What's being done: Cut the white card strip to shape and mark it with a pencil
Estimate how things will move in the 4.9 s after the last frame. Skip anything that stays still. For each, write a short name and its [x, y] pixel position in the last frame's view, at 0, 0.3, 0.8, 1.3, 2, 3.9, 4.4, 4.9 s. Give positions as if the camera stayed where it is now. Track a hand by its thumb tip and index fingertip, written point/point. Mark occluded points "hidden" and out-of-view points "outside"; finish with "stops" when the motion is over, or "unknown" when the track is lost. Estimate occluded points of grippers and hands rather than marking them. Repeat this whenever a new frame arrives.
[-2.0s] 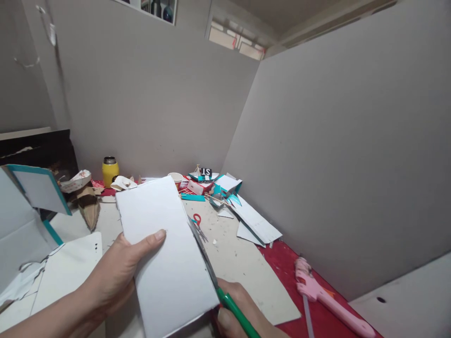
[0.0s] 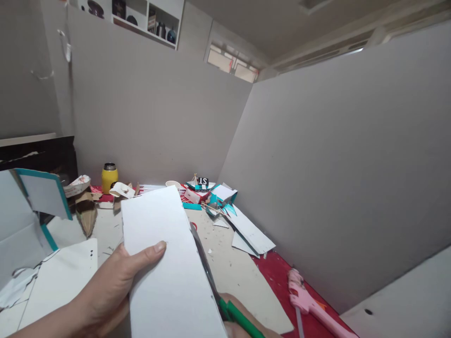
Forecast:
white rectangular card strip: [168, 270] [167, 272] [170, 274] [173, 279] [173, 280] hidden hidden [174, 287]
large scissors with green and orange handles: [216, 295] [217, 296] [218, 298] [221, 299] hidden [230, 314] [227, 310] [224, 307]
left hand: [170, 242]/[173, 229] [171, 243]/[165, 226] [176, 246]/[166, 229] [177, 252]/[166, 232] [176, 251]/[160, 233] unknown
right hand: [211, 326]/[197, 331] [194, 315]/[208, 326] [197, 309]/[189, 316] [195, 320]/[186, 317] unknown

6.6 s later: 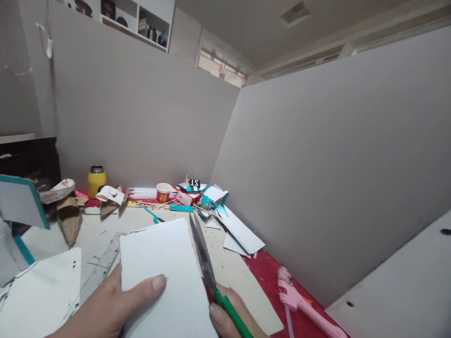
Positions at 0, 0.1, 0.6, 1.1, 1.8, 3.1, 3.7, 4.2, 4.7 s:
white rectangular card strip: [166, 303] [166, 303] [166, 305] [168, 308] [169, 307] [162, 305] [154, 319] outside outside
large scissors with green and orange handles: [211, 284] [210, 285] [209, 289] [210, 291] [211, 296] [217, 261] [203, 299] hidden hidden
left hand: [164, 269]/[166, 250] [163, 270]/[166, 252] [163, 267]/[166, 258] [165, 271]/[162, 257] [166, 273]/[170, 266] [162, 268]/[166, 255] [146, 237]/[152, 228] [132, 271]/[132, 270] [140, 260]/[138, 266]
right hand: [212, 305]/[180, 299] [211, 304]/[177, 301] [215, 319]/[185, 320] [216, 316]/[182, 323] [209, 314]/[187, 330] [214, 270]/[210, 316] outside unknown

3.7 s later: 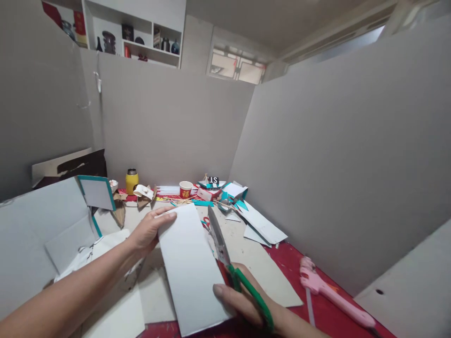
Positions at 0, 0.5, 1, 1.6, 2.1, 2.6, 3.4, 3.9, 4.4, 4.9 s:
white rectangular card strip: [191, 268] [176, 278] [198, 290] [204, 292] [194, 281] [187, 273] [196, 285] [192, 278] stops
large scissors with green and orange handles: [225, 260] hidden hidden [226, 260] [221, 261] [220, 271] [223, 276] [223, 284] stops
left hand: [180, 215]/[183, 212] [175, 233]/[173, 235] [180, 224]/[179, 230] [190, 235]/[187, 241] [188, 233]/[187, 241] [185, 234]/[183, 244] [191, 235]/[182, 248] [191, 243]/[180, 251] [190, 243]/[184, 252] [192, 237]/[185, 251]

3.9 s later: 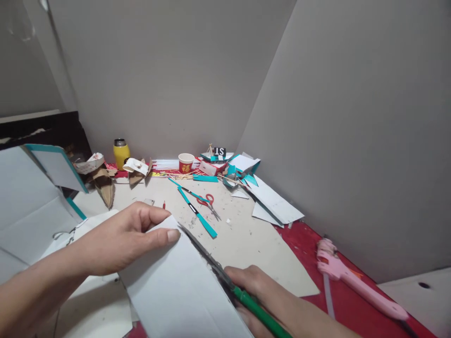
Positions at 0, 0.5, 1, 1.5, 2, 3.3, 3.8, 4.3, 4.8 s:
large scissors with green and orange handles: [227, 281] [229, 284] [229, 282] [228, 283] [228, 285] [222, 280] [224, 278] [226, 273] [229, 270]
left hand: [184, 244]/[167, 254] [183, 243]/[174, 255] [184, 235]/[174, 254] [189, 236]/[163, 253] [184, 248]/[165, 256] [193, 248]/[168, 261] [187, 241]/[167, 260] [187, 239]/[159, 255] [185, 234]/[159, 250]
right hand: [228, 310]/[230, 312] [225, 312]/[226, 318] [226, 316]/[230, 319] [227, 320]/[230, 317] [226, 311]/[230, 320] outside/[222, 314] [223, 316]/[222, 304] [224, 301]/[229, 306] [230, 297]/[231, 299]

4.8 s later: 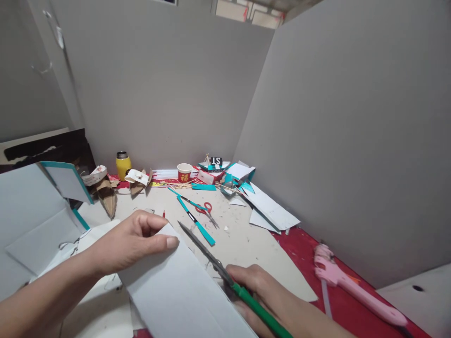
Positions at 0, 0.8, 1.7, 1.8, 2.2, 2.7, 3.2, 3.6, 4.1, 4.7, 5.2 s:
white rectangular card strip: [183, 300] [193, 299] [201, 300] [208, 303] [210, 317] [191, 335] outside outside outside stops
large scissors with green and orange handles: [225, 276] [226, 275] [275, 230] [262, 236] [224, 274] [217, 305] [220, 323] [218, 321] [218, 321] [215, 315] [216, 317]
left hand: [181, 239]/[159, 255] [181, 242]/[176, 256] [175, 239]/[171, 250] [183, 241]/[179, 254] [185, 260]/[180, 277] [164, 290]/[166, 303] [151, 313]/[164, 321] [147, 315]/[157, 326] [149, 317]/[159, 326] [151, 320]/[151, 333] [150, 319]/[153, 327]
right hand: [226, 302]/[228, 305] [226, 329]/[239, 296] [272, 255]/[259, 255] [252, 258]/[256, 263] [225, 295]/[235, 303] [238, 319]/[233, 317] [241, 337]/[239, 324] outside/[239, 318] [240, 337]/[240, 320] [239, 330]/[234, 315] [234, 332]/[235, 317]

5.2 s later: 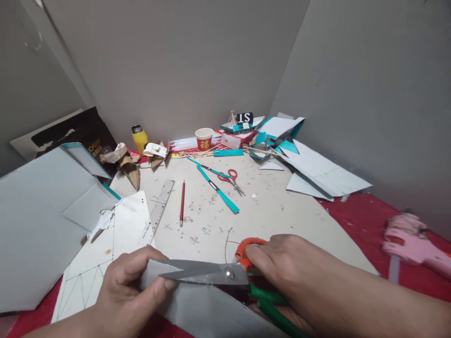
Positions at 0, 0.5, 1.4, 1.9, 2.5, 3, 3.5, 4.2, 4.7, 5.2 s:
white rectangular card strip: [206, 313] [205, 312] [187, 295] [189, 296] [205, 274] [180, 257] [185, 235] [188, 262] [184, 270] hidden
large scissors with green and orange handles: [235, 275] [234, 278] [234, 280] [232, 279] [248, 207] [262, 214] [252, 242] [254, 245] [261, 251] [276, 205]
left hand: [167, 274]/[169, 281] [165, 276]/[169, 279] [170, 274]/[170, 278] [174, 272]/[173, 280] [146, 218]/[143, 238] [121, 200]/[135, 199] [186, 254]/[205, 241] [184, 271]/[200, 246] [176, 251]/[184, 236] unknown
right hand: [253, 290]/[255, 278] [251, 293]/[253, 282] [256, 292]/[249, 289] [251, 292]/[248, 286] [248, 226]/[247, 255] [238, 246]/[247, 268] [227, 277]/[222, 281] [226, 281]/[237, 280] [228, 281]/[232, 277] [246, 220]/[238, 226]

